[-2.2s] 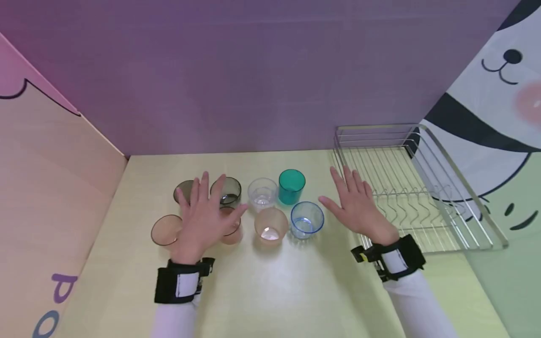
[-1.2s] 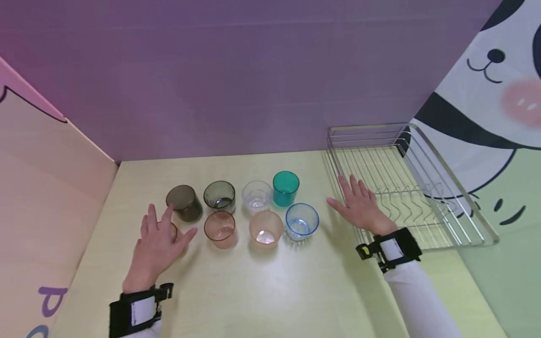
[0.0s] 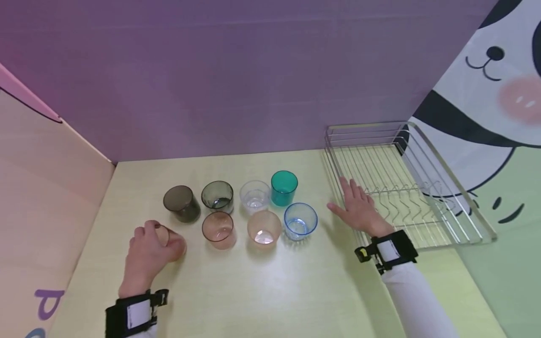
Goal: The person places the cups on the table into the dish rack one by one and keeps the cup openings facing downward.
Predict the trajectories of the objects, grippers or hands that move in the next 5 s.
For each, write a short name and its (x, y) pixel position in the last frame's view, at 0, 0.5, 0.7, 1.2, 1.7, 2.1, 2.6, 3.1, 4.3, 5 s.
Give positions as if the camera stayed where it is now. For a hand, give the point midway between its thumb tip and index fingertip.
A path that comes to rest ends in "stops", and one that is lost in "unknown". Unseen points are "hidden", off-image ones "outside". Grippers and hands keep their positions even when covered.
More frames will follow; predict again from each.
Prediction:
tall pink translucent cup: (170, 241) (171, 241) (169, 239) (162, 231) (173, 214) (196, 198) (224, 195) (247, 192) (282, 194) (275, 191)
left hand: (170, 236) (170, 232) (168, 229) (158, 219) (168, 202) (192, 189) (221, 187) (242, 183) (278, 189) (272, 186)
right hand: (337, 190) (338, 190) (338, 189) (339, 185) (340, 179) (337, 175) (335, 171) (328, 166) (295, 179) (285, 179)

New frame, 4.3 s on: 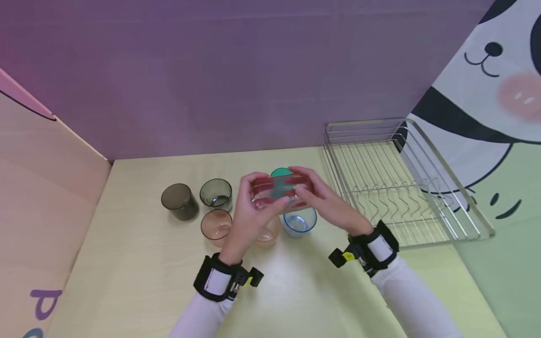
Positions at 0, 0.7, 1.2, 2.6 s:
tall pink translucent cup: (281, 192) (274, 189) (286, 182) (350, 142)
left hand: (277, 186) (270, 184) (258, 182) (234, 182)
right hand: (294, 177) (284, 176) (294, 167) (357, 130)

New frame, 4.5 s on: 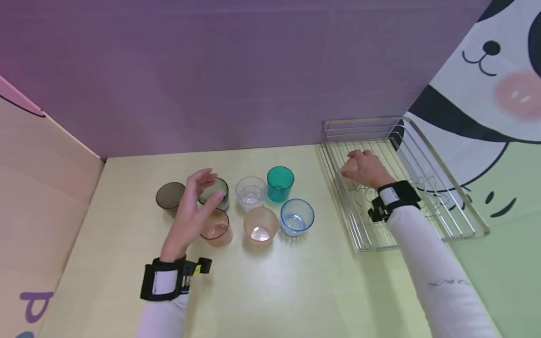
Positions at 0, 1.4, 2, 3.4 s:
left hand: (217, 182) (213, 183) (201, 182) (184, 185)
right hand: (347, 164) (347, 160) (355, 146) (369, 139)

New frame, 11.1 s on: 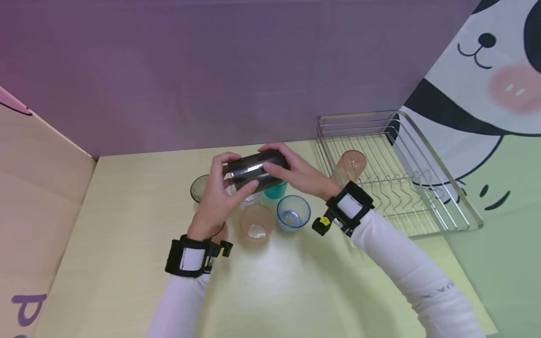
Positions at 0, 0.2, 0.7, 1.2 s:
tall dark smoky cup: (256, 171) (261, 169) (289, 147) (316, 136)
left hand: (249, 170) (245, 170) (224, 166) (213, 174)
right hand: (262, 156) (264, 154) (296, 135) (323, 122)

